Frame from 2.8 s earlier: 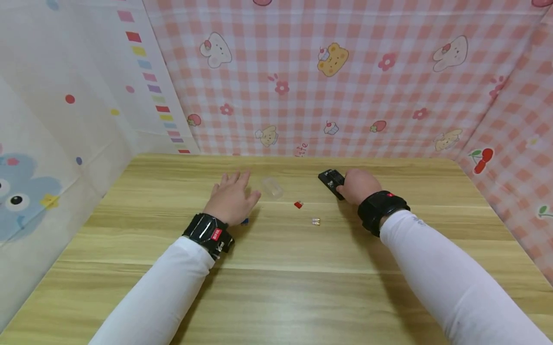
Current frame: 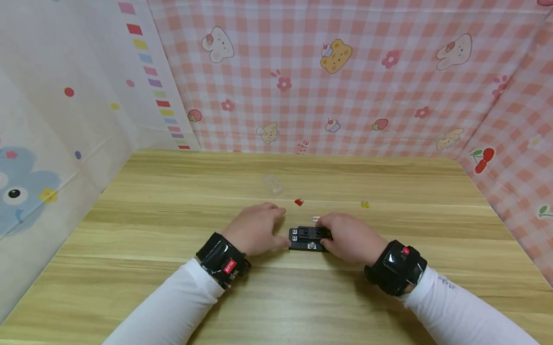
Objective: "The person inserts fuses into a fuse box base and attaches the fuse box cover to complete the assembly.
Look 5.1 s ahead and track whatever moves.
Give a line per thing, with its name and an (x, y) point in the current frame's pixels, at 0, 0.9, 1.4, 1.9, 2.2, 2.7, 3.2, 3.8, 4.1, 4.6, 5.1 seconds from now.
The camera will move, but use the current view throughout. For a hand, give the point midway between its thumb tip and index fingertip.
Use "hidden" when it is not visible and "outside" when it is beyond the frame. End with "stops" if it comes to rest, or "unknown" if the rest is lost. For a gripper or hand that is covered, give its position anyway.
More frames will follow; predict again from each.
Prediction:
blue blade fuse: (245, 219) (245, 219) (245, 218) (246, 217) (246, 217) (246, 218) (247, 217) (255, 211) (266, 210) (296, 219) (304, 224)
left hand: (287, 224) (244, 206) (247, 213) (247, 214) (247, 214) (247, 216) (247, 216) (254, 210) (265, 209) (293, 216) (301, 221)
right hand: (314, 233) (314, 234) (315, 235) (323, 236) (326, 239) stops

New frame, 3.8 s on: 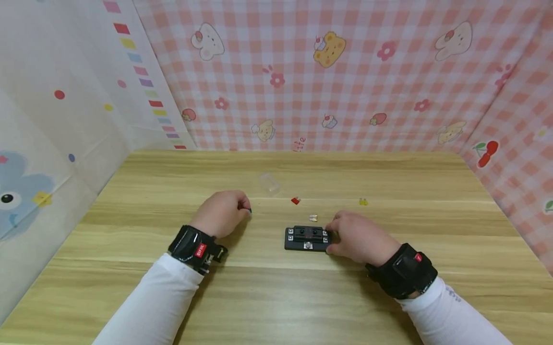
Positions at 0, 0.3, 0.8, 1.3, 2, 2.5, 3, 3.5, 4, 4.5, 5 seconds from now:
blue blade fuse: (250, 211) (261, 210) (292, 218) (299, 224) (302, 226) hidden hidden hidden hidden hidden hidden
left hand: (249, 210) (260, 209) (288, 216) (296, 220) (298, 223) stops

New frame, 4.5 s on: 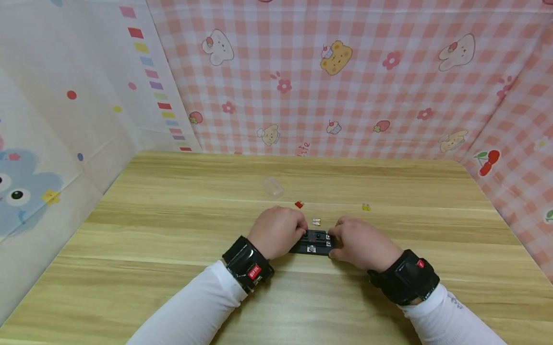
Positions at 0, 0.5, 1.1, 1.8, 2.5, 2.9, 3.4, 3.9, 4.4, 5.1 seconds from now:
left hand: (303, 228) (304, 228) (303, 228) (302, 230) (299, 234) (296, 240) stops

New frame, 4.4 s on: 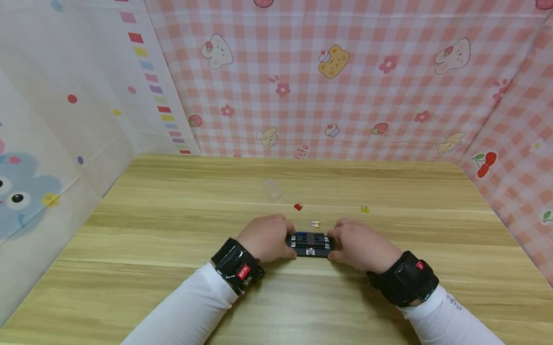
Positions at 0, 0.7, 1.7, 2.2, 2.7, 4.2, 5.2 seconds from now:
red blade fuse: (298, 206) (298, 206) (298, 206) (297, 206) (297, 205) (310, 204) (320, 223)
right hand: (324, 246) (324, 241) (303, 206) (297, 210) (296, 212) (308, 206) (317, 223)

